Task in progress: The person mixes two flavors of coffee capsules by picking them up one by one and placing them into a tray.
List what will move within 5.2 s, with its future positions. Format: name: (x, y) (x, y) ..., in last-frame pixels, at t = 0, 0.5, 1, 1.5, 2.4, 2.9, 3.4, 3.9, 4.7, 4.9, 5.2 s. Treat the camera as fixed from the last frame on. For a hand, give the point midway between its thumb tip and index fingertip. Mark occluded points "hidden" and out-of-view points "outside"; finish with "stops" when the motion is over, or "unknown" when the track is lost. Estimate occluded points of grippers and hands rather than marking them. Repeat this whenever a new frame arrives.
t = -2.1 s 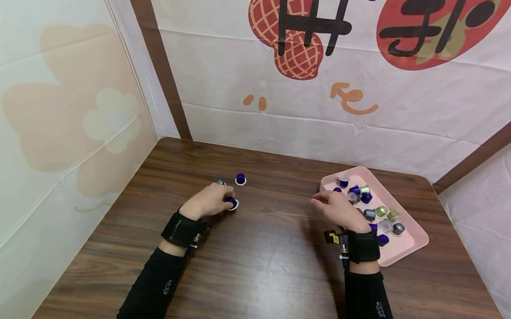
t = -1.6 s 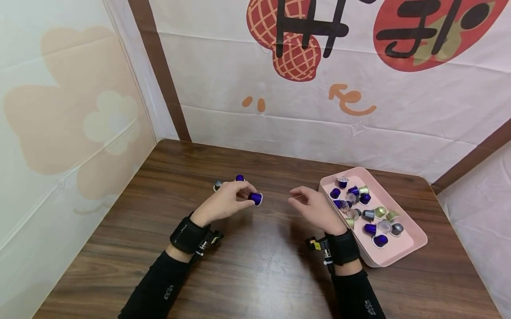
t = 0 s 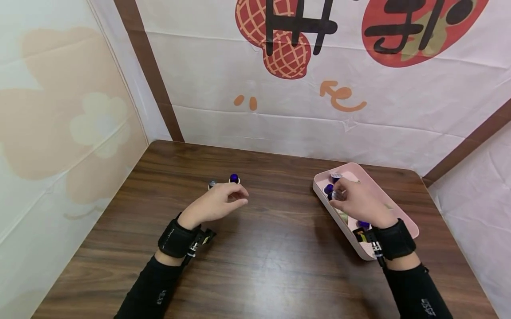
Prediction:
dark blue coffee capsule: (335, 195) (363, 193) (371, 195) (363, 199) stops
dark blue coffee capsule: (234, 179) (234, 179) (234, 179) (234, 179) (234, 179) (234, 179) (233, 185) (236, 192) (276, 188) (294, 179) (319, 170)
left hand: (237, 200) (220, 204) (212, 200) (207, 191) (204, 190) (201, 193) (201, 194) stops
right hand: (322, 199) (348, 196) (357, 199) (352, 194) (283, 197) (229, 181) (223, 184) (225, 194) (266, 189) (281, 182) (306, 174)

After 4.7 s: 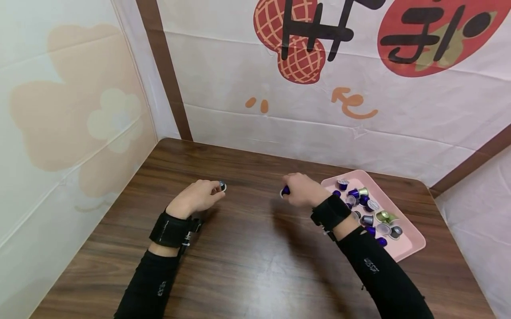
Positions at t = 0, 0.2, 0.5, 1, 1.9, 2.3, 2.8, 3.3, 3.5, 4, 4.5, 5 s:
dark blue coffee capsule: (285, 191) (303, 183) (328, 175) (350, 175) (354, 182) stops
gray metallic coffee capsule: (222, 186) (222, 186) (222, 186) (222, 186) (222, 186) (222, 185) (225, 189) (223, 195) (225, 195) (235, 199) (249, 200) (270, 199)
left hand: (213, 195) (213, 196) (212, 196) (211, 196) (210, 192) (215, 185) (220, 188) (214, 193) (217, 195) (227, 199) (241, 200) (260, 201)
right hand: (274, 192) (290, 185) (314, 178) (338, 180) (342, 171) (325, 178) (313, 192) (301, 197) (298, 197) (290, 200) (284, 201) (273, 196)

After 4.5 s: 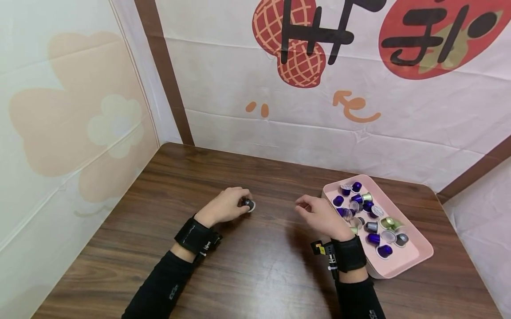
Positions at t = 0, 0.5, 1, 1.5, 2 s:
gray metallic coffee capsule: (249, 205) (270, 204) (275, 206) (287, 207) (339, 211)
left hand: (241, 204) (260, 206) (264, 208) (257, 205) (246, 200)
right hand: (284, 206) (273, 200) (268, 203) (279, 205) (323, 211)

